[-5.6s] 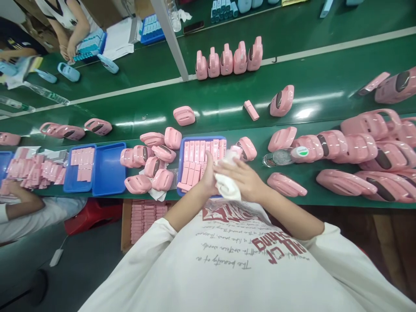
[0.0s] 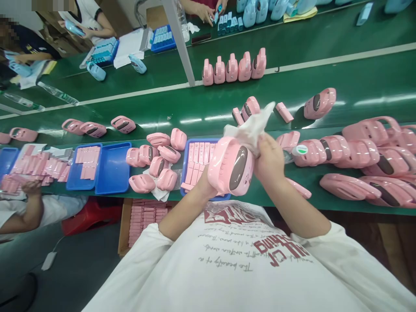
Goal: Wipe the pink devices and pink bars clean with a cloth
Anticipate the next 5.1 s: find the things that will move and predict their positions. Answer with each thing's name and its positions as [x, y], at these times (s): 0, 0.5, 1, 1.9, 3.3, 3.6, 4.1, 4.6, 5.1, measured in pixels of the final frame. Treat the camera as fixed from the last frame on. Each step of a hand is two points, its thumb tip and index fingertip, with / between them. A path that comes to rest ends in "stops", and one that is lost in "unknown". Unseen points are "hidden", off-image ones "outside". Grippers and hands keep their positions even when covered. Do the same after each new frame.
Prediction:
white cloth: [252, 128] [225, 165] [223, 172] [246, 143] [259, 154] [260, 147] [264, 152] [249, 145] [230, 162]
pink device with handle: hidden hidden [235, 195] [244, 173] [241, 169] [239, 154] [245, 151] stops
pink bar: hidden hidden hidden hidden hidden hidden [209, 172] [230, 173] [223, 181]
right hand: [257, 144]/[240, 133] [227, 195]/[213, 180] [235, 166]/[221, 162] [252, 151]/[243, 155] [253, 159]/[247, 155] [252, 153]/[254, 150] [255, 155]/[257, 149] [248, 150]/[238, 155] [239, 174]/[230, 169]

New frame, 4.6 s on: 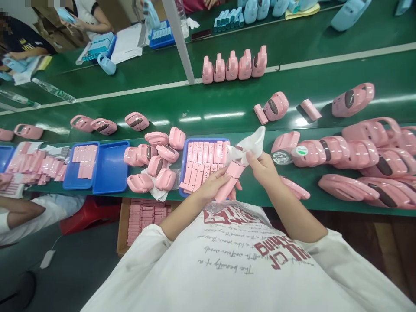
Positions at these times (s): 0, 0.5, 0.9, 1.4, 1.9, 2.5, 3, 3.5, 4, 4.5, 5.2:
white cloth: [248, 146] [229, 164] [236, 152] [253, 136] [224, 158] [256, 161] [240, 136] [226, 120] [234, 138] [210, 140] [226, 122]
pink device with handle: [245, 153] [245, 153] [245, 153] [245, 153] [245, 153] [245, 152] [232, 129] [216, 114] [210, 119] [213, 121] [223, 118]
pink bar: [229, 181] [221, 186] [233, 179] [230, 166] [215, 173] [224, 155] [206, 122] stops
left hand: [232, 174]/[237, 175] [225, 161]/[235, 178] [236, 170]/[239, 161] [234, 167]/[234, 160] [200, 151]/[234, 150] [227, 158]/[225, 145] [209, 120]/[206, 119] [214, 165]/[214, 162] [219, 197]/[219, 195] [201, 173]/[201, 172] [213, 173]/[211, 163]
right hand: [248, 152]/[238, 156] [239, 176]/[229, 170] [247, 163]/[244, 144] [260, 143]/[255, 130] [228, 182]/[218, 178] [248, 154]/[254, 152] [235, 128]/[239, 132] [225, 117]/[226, 118] [233, 131]/[230, 132] [206, 136]/[205, 131] [226, 117]/[226, 116]

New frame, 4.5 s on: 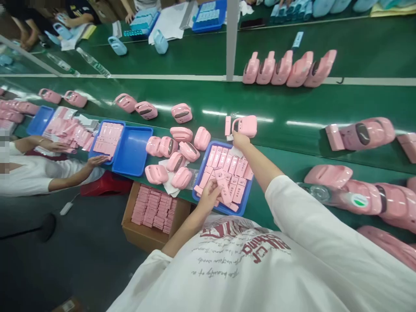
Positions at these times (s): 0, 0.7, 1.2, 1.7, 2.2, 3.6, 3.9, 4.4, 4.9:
white cloth: [235, 146] [260, 130] [302, 142] outside outside [300, 187] [335, 202] [330, 191] [312, 211]
pink device with handle: [245, 127] [257, 125] [286, 128] stops
pink bar: [223, 186] [232, 184] [247, 190] [262, 195] [277, 201] [291, 221] [285, 216] [283, 207] [274, 191]
left hand: [223, 185]/[221, 181] [237, 189]/[235, 176] [265, 208]/[263, 208] unknown
right hand: [233, 140]/[232, 134] [261, 125]/[262, 124] [304, 136]/[304, 126] outside outside [314, 179]/[301, 183] [340, 216]/[328, 194] [376, 194]/[343, 177] [329, 221]/[308, 202]

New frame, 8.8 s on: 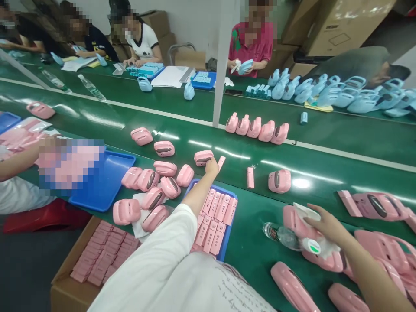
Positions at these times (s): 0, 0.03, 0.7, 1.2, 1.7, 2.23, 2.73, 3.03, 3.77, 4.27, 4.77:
white cloth: [315, 227] [316, 223] [262, 185] [236, 167] [238, 175] [242, 186] [265, 210] [254, 183] [311, 255] [320, 259] hidden
pink device with handle: [299, 222] [300, 220] [254, 185] [232, 168] [238, 167] [245, 166] stops
pink device with handle: [203, 158] [203, 158] [194, 162] [77, 217] [114, 205] [112, 201] stops
pink device with handle: [164, 148] [164, 148] [164, 148] [164, 148] [164, 148] [164, 148] [179, 152] [211, 195] [293, 295] outside outside
left hand: [219, 163]/[215, 161] [219, 163]/[215, 162] [193, 160]/[192, 158] [80, 214]/[79, 212] [112, 207]/[112, 205] [155, 156]/[154, 147] [174, 149]/[174, 149] [209, 181]/[204, 177] [287, 263]/[265, 247] outside/[294, 285] outside/[264, 300]

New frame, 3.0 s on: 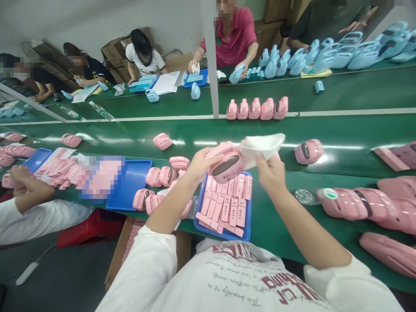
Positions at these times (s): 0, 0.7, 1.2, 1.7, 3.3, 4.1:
white cloth: [262, 146] [321, 183] [331, 188] hidden [282, 223] [298, 188]
pink device with handle: [226, 163] [295, 196] [318, 223] [321, 227] [274, 205] [290, 224]
left hand: [222, 154]/[218, 154] [298, 185]/[280, 186] [331, 219]/[309, 206] [313, 228]/[287, 222] [271, 207]/[281, 203] [268, 215]/[282, 205]
right hand: [254, 159]/[247, 155] [298, 205]/[310, 186] [345, 188]/[291, 178] [362, 216]/[297, 187] [272, 237]/[268, 237] [297, 201]/[277, 194]

